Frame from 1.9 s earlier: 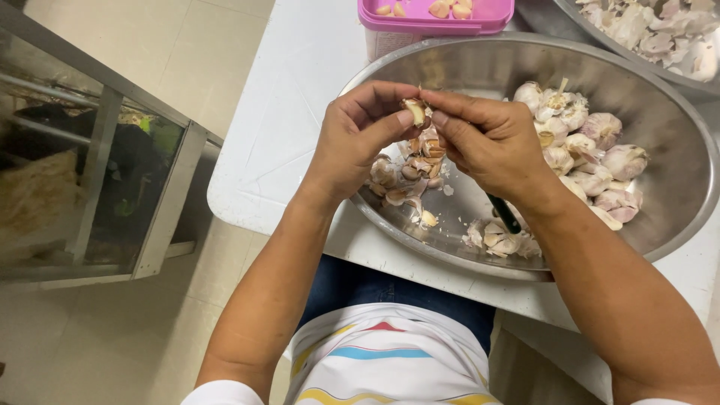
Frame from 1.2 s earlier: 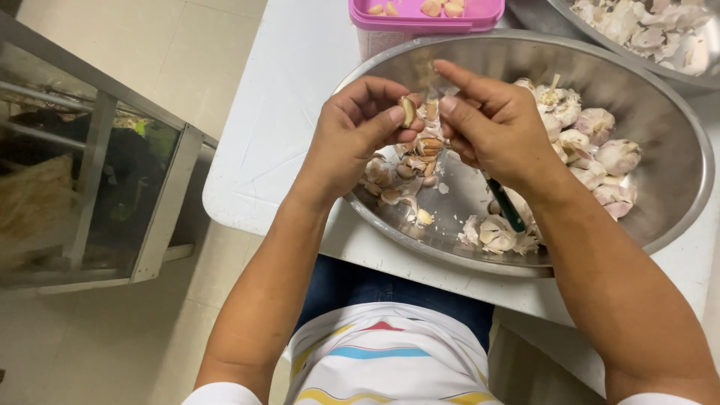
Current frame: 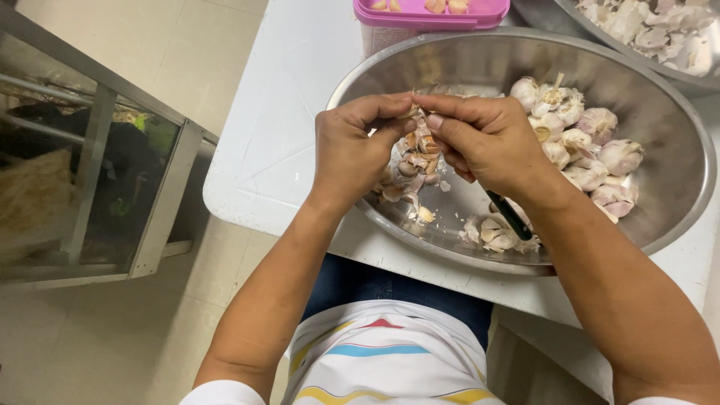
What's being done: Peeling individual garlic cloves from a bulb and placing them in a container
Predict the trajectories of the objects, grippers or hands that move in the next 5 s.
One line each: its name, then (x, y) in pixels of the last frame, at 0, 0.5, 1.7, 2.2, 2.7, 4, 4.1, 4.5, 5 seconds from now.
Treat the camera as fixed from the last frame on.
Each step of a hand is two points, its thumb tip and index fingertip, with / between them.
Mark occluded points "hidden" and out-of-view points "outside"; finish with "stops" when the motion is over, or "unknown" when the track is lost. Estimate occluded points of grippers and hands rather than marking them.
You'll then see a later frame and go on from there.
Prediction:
small green-handled knife: (503, 208) (499, 205) (503, 193) (511, 205) (513, 207) (501, 210) (502, 209) (499, 204) (501, 202)
garlic clove: (413, 110) (411, 95) (402, 102) (400, 99) (403, 104) (398, 101) (400, 106) (400, 111) (399, 103)
left hand: (416, 124)/(411, 103) (406, 109)/(403, 85) (407, 107)/(403, 97) (406, 105)/(398, 96) (411, 113)/(400, 100) (400, 110)/(391, 99) (404, 115)/(393, 105) (404, 120)/(401, 101) (401, 108)/(394, 95)
right hand: (435, 122)/(419, 99) (441, 110)/(431, 87) (442, 126)/(427, 84) (431, 128)/(412, 88) (429, 127)/(411, 95) (423, 128)/(407, 94) (424, 125)/(408, 97) (442, 106)/(425, 85) (438, 118)/(423, 74)

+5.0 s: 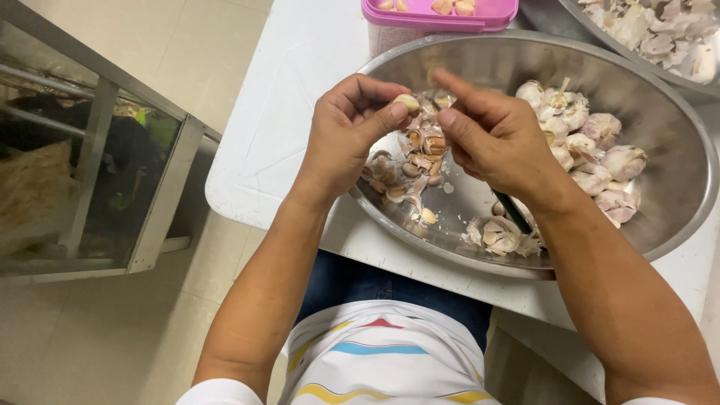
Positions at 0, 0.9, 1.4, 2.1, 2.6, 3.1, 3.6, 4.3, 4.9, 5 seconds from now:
garlic clove: (406, 104) (401, 103) (402, 100) (409, 114) (411, 115) (407, 108) (411, 118) stops
left hand: (408, 109)/(401, 95) (408, 107)/(390, 86) (414, 115)/(401, 96) (426, 122)/(410, 103) (426, 129)/(412, 105) (422, 124)/(409, 98) (422, 130)/(408, 112) (411, 124)/(405, 114) (413, 125)/(406, 111) (410, 124)/(404, 107)
right hand: (445, 120)/(430, 75) (430, 132)/(413, 100) (435, 125)/(420, 92) (425, 122)/(412, 94) (442, 110)/(429, 90) (452, 112)/(440, 75) (430, 134)/(414, 98) (425, 135)/(411, 104) (438, 131)/(423, 101) (435, 130)/(421, 101)

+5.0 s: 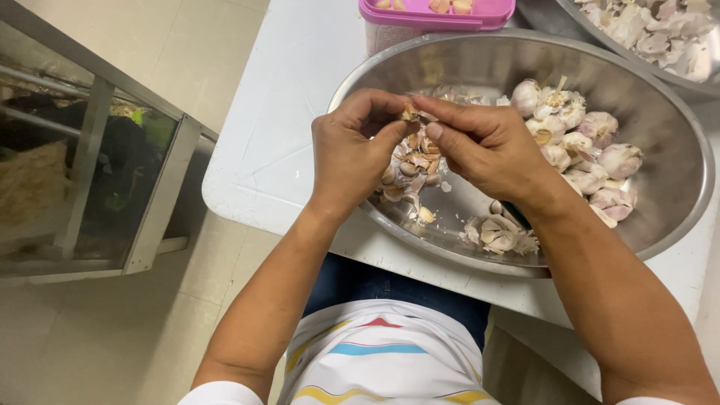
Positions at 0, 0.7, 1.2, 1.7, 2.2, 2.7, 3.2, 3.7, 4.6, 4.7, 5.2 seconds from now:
small green-handled knife: (513, 211) (513, 212) (500, 218) (489, 209) (489, 210) (504, 199) (516, 210) stops
left hand: (409, 123)/(402, 107) (415, 128)/(411, 110) (415, 125)/(413, 116) (414, 123)/(408, 98) (417, 121)/(405, 88) (395, 111)/(395, 97) (411, 136)/(403, 112) (416, 135)/(407, 102) (406, 125)/(399, 103) (404, 125)/(399, 104) (405, 137)/(392, 108)
right hand: (433, 130)/(419, 100) (426, 129)/(411, 99) (432, 127)/(416, 106) (444, 112)/(432, 89) (440, 116)/(428, 95) (463, 98)/(450, 75) (432, 136)/(415, 98) (426, 140)/(412, 113) (436, 118)/(427, 87) (435, 118)/(427, 91) (430, 123)/(428, 111)

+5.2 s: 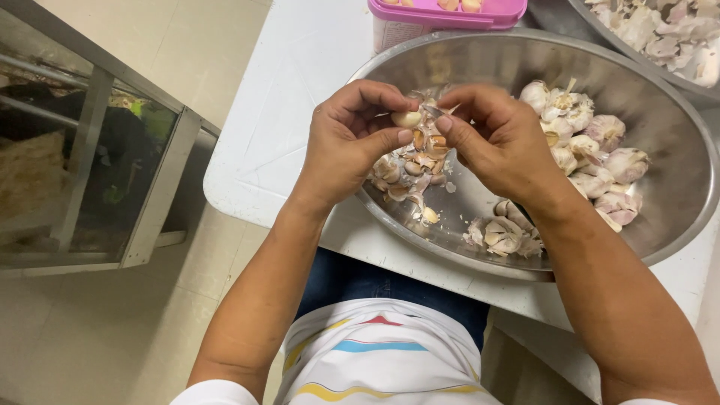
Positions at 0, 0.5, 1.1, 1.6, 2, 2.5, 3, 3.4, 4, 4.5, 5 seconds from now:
small green-handled knife: (524, 213) (433, 122) (578, 203) (575, 204) (591, 205) (528, 52) (533, 51) (527, 56) (523, 62) (464, 102) (450, 106)
garlic clove: (407, 118) (413, 119) (409, 112) (428, 8) (410, 2) stops
pale garlic clove: hidden hidden hidden hidden (470, 97) (471, 90) (473, 84) outside hidden hidden hidden
left hand: (414, 136)/(402, 107) (421, 122)/(413, 104) (415, 114)/(414, 103) outside (426, 42)/(424, 60) (452, 84)/(457, 91) (477, 97)/(482, 87) outside (438, 118)/(444, 125) (447, 83)/(444, 68) (434, 91)/(429, 83)
right hand: (439, 123)/(437, 110) (436, 126)/(426, 118) (436, 142)/(430, 129) (435, 147)/(438, 140) (451, 143)/(456, 148) (537, 69)/(536, 66) (538, 69)/(540, 63) (533, 75)/(531, 71) (532, 77)/(532, 76) (471, 107)/(462, 69) (458, 112)/(445, 77)

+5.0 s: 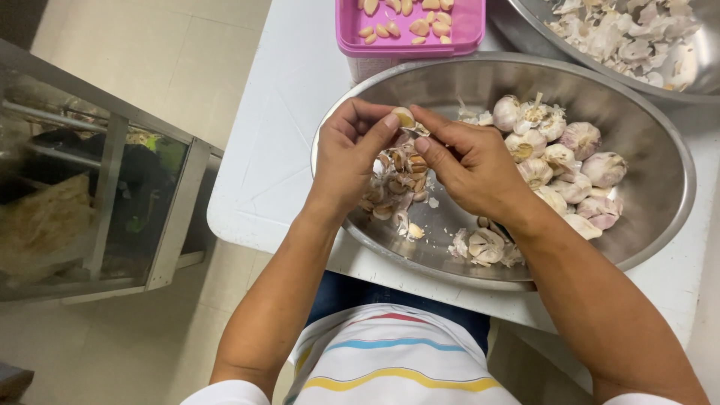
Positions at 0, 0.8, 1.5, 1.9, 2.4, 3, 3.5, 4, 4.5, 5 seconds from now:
small green-handled knife: (414, 130) (487, 229) (483, 220) (503, 225) (495, 225) (494, 227) (492, 226) (491, 228) (480, 226) (488, 226)
left hand: (398, 118)/(395, 109) (414, 137)/(401, 117) (399, 130)/(398, 105) (401, 131)/(396, 99) (412, 141)/(404, 117) (391, 124)/(386, 105) (396, 129)/(387, 112) (403, 135)/(391, 119) (411, 145)/(399, 130) (393, 129)/(386, 110)
right hand: (421, 136)/(408, 104) (421, 139)/(409, 114) (438, 124)/(424, 108) (434, 135)/(430, 99) (416, 134)/(404, 111) (416, 143)/(402, 111) (418, 139)/(404, 111) (418, 137)/(405, 114) (432, 133)/(417, 115) (419, 137)/(406, 113)

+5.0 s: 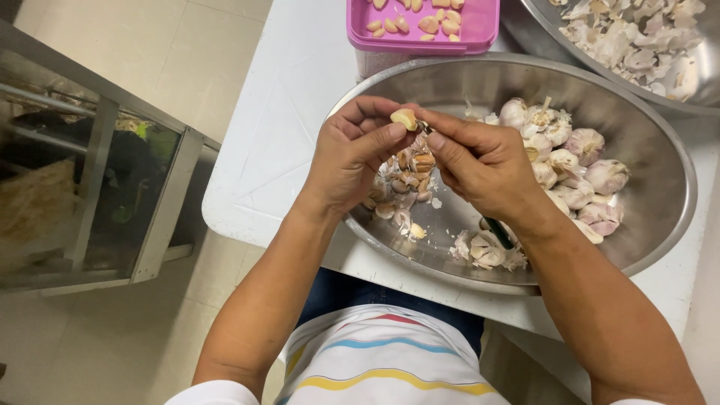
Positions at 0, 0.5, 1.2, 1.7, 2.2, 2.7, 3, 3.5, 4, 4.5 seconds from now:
small green-handled knife: (496, 230) (502, 230) (499, 229) (503, 229) (419, 133) (419, 140) (419, 136) (419, 131) (494, 223) (492, 227)
yellowish garlic clove: (404, 118) (404, 118) (405, 123) (405, 128) (406, 137) (406, 141) (403, 145) (407, 135) (414, 138) (409, 128)
left hand: (402, 127)/(395, 107) (407, 124)/(397, 103) (408, 129)/(400, 107) (415, 133)/(405, 114) (419, 146)/(413, 122) (416, 147)/(415, 127) (420, 149)/(419, 128) (414, 137)/(410, 114) (416, 137)/(414, 122) (414, 129)/(408, 111)
right hand: (430, 135)/(417, 110) (422, 138)/(413, 110) (429, 135)/(416, 114) (429, 130)/(417, 115) (426, 136)/(415, 126) (421, 142)/(408, 133) (417, 146)/(404, 139) (423, 136)/(411, 125) (446, 120)/(436, 106) (422, 138)/(412, 114)

